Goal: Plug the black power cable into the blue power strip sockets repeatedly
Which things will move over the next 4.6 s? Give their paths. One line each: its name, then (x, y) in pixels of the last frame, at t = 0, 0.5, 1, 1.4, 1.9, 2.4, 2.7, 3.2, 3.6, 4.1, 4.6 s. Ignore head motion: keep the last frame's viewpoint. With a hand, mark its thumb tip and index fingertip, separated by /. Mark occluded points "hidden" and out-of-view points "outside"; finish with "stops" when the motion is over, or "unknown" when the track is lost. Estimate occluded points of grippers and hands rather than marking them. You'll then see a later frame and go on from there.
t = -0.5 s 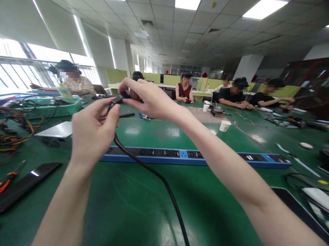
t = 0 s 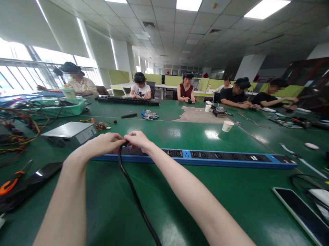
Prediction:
black power cable: (131, 183) (124, 186) (138, 183) (140, 184) (135, 184) (130, 192) (128, 190) (126, 186) (154, 183) (152, 180) (113, 174)
left hand: (125, 142)/(123, 144) (115, 143)/(116, 144) (115, 143)/(113, 144) (115, 143)/(113, 144) (114, 143)/(113, 143) (109, 145)/(112, 142) (109, 145)/(112, 142) (110, 145)/(112, 143) (110, 145)/(113, 144) (141, 141)/(142, 147) (116, 125)/(116, 129)
right hand: (122, 139)/(125, 140) (122, 149)/(122, 144) (120, 149)/(117, 145) (122, 147)/(121, 145) (119, 148)/(118, 147) (122, 155)/(115, 149) (118, 156)/(118, 146) (117, 151)/(113, 147) (137, 135)/(138, 132) (144, 131)/(146, 131) (128, 132)/(127, 136)

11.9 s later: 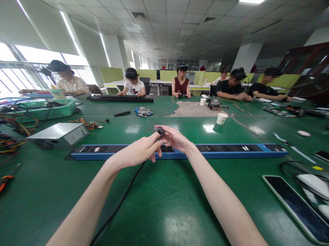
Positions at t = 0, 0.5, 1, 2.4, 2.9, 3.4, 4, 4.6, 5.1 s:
black power cable: (133, 182) (142, 181) (140, 183) (140, 183) (140, 183) (139, 184) (139, 183) (138, 183) (158, 186)
left hand: (166, 142)/(164, 147) (142, 140)/(143, 140) (144, 142)/(145, 142) stops
right hand: (162, 127)/(155, 128) (155, 142)/(158, 140) (152, 144)/(153, 143) (153, 145)/(154, 142) (155, 143)/(156, 143) (153, 142)/(153, 142) (150, 145)/(150, 143) (151, 146)/(152, 144) (177, 131)/(179, 131)

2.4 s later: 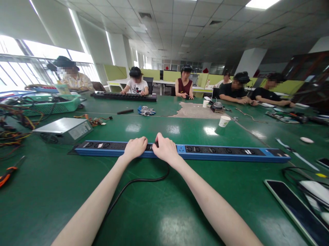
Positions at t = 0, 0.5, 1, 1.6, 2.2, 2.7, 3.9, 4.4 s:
black power cable: (142, 180) (142, 181) (141, 181) (141, 181) (140, 181) (161, 184) (162, 189) (189, 190)
right hand: (156, 143)/(157, 140) (158, 142)/(159, 142) (157, 141)/(157, 140) (154, 144)/(154, 142) (154, 145)/(155, 143) (181, 131)/(183, 131) (184, 142)/(184, 141) (214, 142)/(215, 142)

